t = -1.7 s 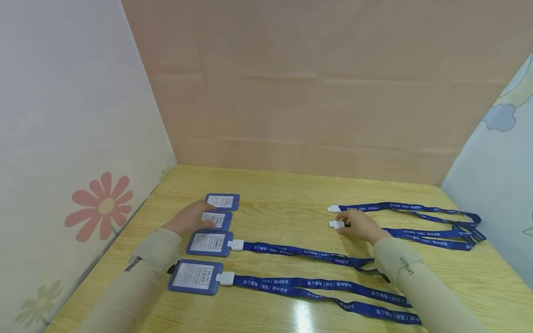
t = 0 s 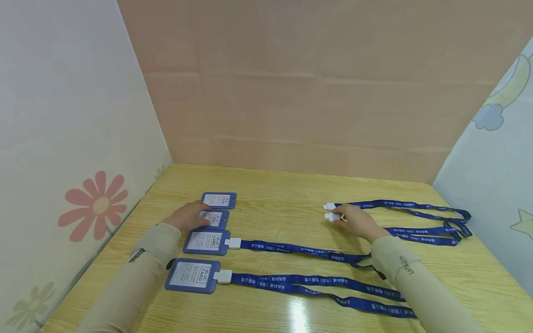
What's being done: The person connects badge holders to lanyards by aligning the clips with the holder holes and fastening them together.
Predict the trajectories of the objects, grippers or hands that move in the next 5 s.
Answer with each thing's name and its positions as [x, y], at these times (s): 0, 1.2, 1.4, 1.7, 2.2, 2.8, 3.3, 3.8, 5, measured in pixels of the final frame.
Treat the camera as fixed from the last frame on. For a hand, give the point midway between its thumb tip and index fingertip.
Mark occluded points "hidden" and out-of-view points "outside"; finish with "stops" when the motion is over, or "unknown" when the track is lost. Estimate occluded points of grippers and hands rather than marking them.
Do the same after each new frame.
blue lanyard with white clip: [401, 232] [397, 232] [396, 232] [395, 232] [392, 231] [391, 231] [388, 230] [385, 230] [381, 228]
right hand: [338, 221] [333, 223] [332, 223] [331, 222] [329, 220] [327, 220] [324, 219] [322, 219] [318, 218]

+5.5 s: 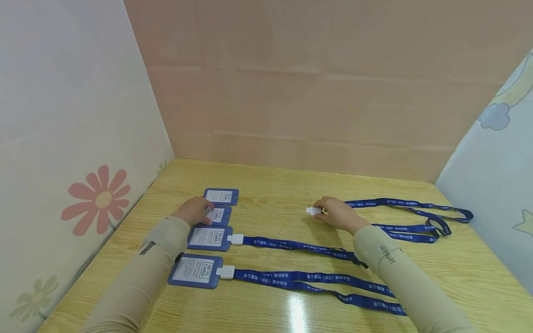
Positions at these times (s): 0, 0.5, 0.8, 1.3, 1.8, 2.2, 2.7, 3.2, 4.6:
blue lanyard with white clip: [382, 228] [380, 227] [379, 228] [378, 227] [376, 227] [376, 227] [375, 227] [372, 226] [368, 227]
right hand: [319, 216] [316, 217] [315, 217] [315, 217] [313, 217] [313, 217] [310, 216] [307, 216] [301, 215]

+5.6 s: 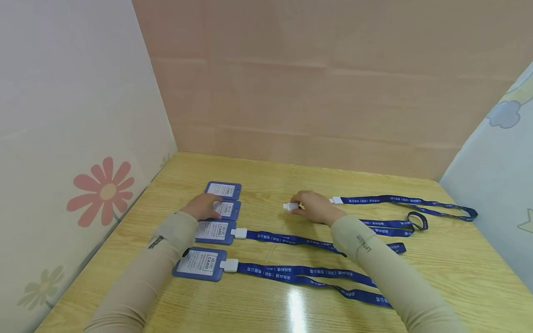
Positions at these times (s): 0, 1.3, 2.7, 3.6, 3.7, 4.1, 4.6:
blue lanyard with white clip: [363, 223] [351, 223] [339, 223] [329, 221] [328, 221] [324, 221] [321, 221]
right hand: [295, 211] [284, 213] [270, 217] [262, 216] [261, 216] [257, 217] [254, 217]

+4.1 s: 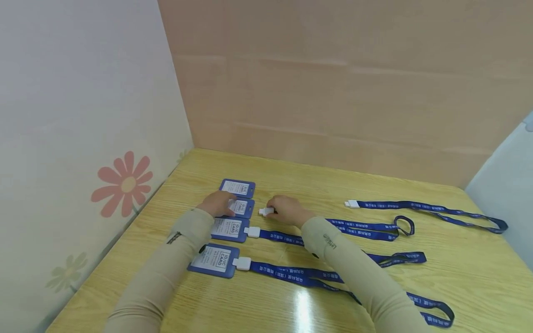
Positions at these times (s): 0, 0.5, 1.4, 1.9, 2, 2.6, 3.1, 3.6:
blue lanyard with white clip: [339, 224] [335, 224] [331, 224] stops

